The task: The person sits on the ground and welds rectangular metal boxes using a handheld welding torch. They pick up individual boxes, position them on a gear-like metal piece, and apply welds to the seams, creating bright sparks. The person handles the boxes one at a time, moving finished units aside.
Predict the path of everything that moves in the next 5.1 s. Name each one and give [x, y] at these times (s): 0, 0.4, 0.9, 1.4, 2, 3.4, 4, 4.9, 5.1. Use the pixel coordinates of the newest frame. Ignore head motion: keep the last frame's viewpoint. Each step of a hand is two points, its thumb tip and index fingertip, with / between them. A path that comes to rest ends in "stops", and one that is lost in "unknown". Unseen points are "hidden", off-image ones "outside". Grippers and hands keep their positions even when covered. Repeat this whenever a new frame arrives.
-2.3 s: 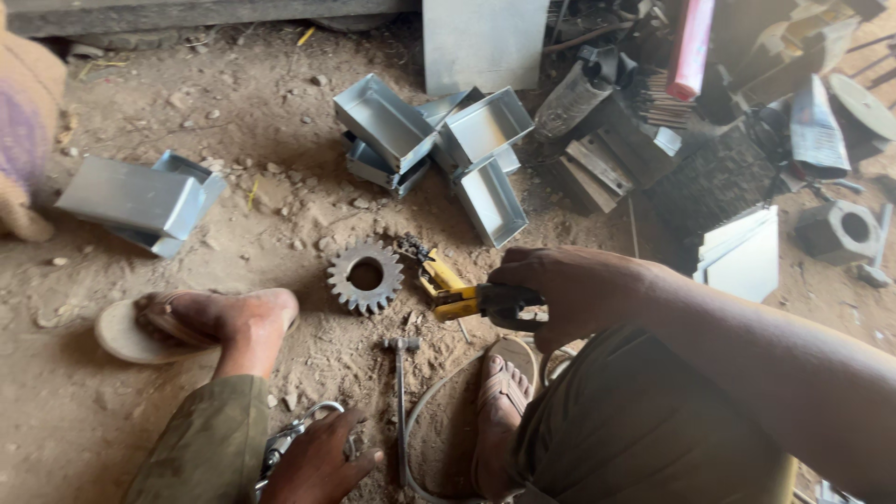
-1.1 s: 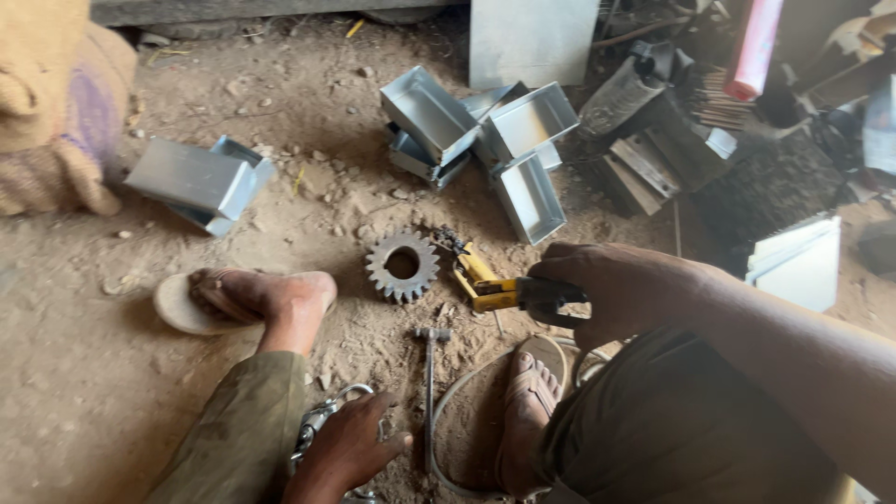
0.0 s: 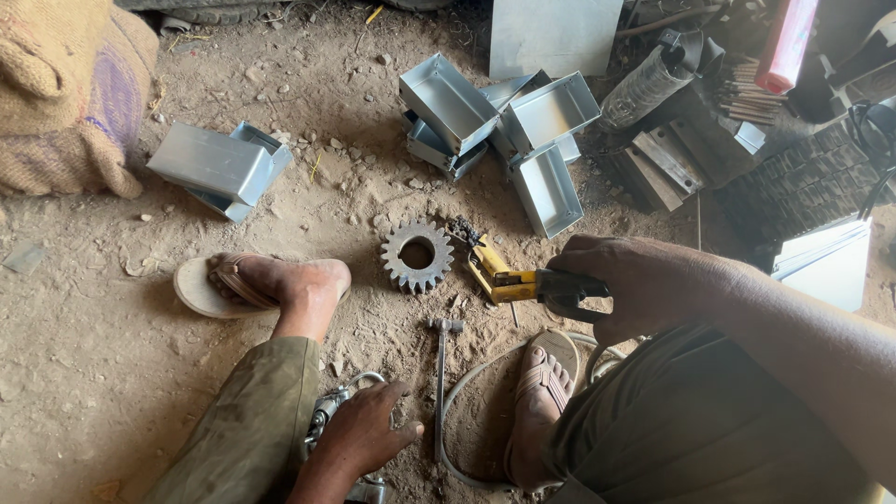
yellow and black welding electrode holder: [543, 286] [542, 281] [607, 270] [595, 247] [550, 212] [503, 212] stops
rectangular sheet-metal box: [209, 162] [209, 162] [208, 145] [328, 154] [414, 221] [438, 190] [436, 191] stops
left hand: [420, 431]/[402, 387] [370, 355]/[358, 325] [193, 164]/[213, 122] [298, 225]/[295, 156] [387, 228]/[383, 204] [394, 242]/[384, 196] stops
right hand: [596, 335]/[538, 284] [589, 336]/[537, 273] [629, 324]/[603, 259] [640, 309]/[633, 239] [523, 257]/[557, 218] [484, 255]/[515, 205] stops

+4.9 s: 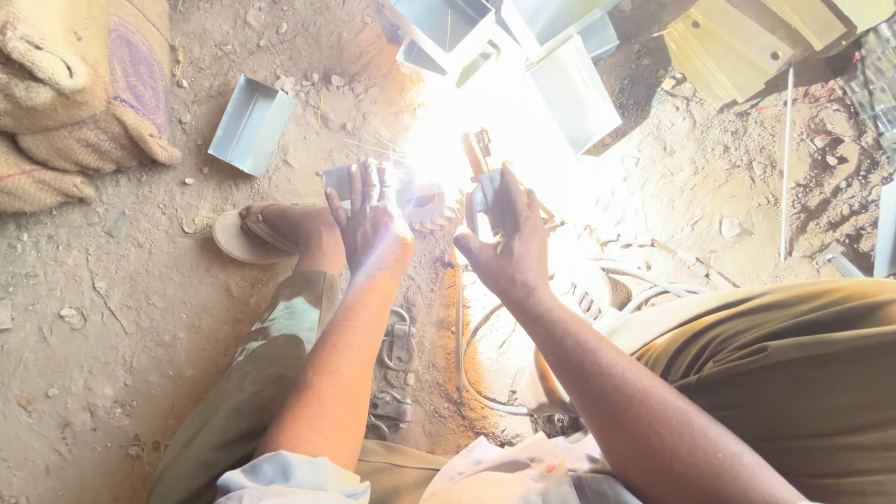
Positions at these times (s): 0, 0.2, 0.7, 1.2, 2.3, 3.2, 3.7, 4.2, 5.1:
yellow and black welding electrode holder: [483, 176] [487, 177] [495, 167] [492, 174] [495, 161] [485, 163] [504, 152] [521, 151] [503, 167]
rectangular sheet-metal box: [381, 181] [383, 179] [385, 176] [386, 177] [382, 179] [381, 184] [386, 181] [397, 210] [387, 198]
left hand: [394, 213]/[378, 164] [393, 214]/[380, 164] [391, 216]/[378, 164] [388, 216]/[378, 164] [385, 216]/[375, 165] [392, 222]/[379, 165] [387, 211]/[381, 166] [410, 251]/[387, 183] [400, 216]/[392, 190]
right hand: [464, 235]/[510, 164] [465, 235]/[507, 166] [468, 219]/[514, 151] [473, 230]/[510, 160] [467, 220]/[517, 151] [461, 223]/[490, 164] [475, 208]/[523, 142] [490, 205]/[541, 150] [480, 222]/[526, 161]

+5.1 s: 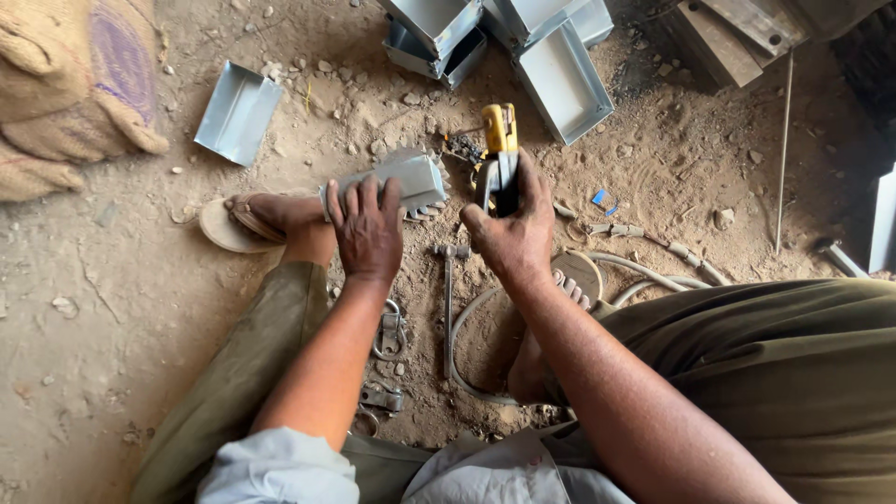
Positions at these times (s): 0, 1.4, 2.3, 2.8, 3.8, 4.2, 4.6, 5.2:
yellow and black welding electrode holder: [501, 155] [488, 179] [497, 162] [484, 184] [512, 162] [523, 161] [486, 178] [476, 181]
rectangular sheet-metal box: [384, 188] [383, 185] [381, 186] [379, 185] [391, 184] [385, 179] [381, 163] [379, 163]
left hand: [396, 205]/[388, 179] [398, 213]/[383, 183] [395, 216]/[382, 181] [395, 215]/[380, 181] [393, 210]/[386, 167] [392, 173]/[383, 165] [362, 162]/[373, 175] [362, 159]/[370, 187]
right hand: [478, 211]/[524, 150] [464, 231]/[503, 172] [468, 220]/[508, 163] [459, 239]/[498, 184] [479, 215]/[529, 157] [488, 212]/[534, 164] [463, 232]/[504, 171] [455, 237]/[492, 173]

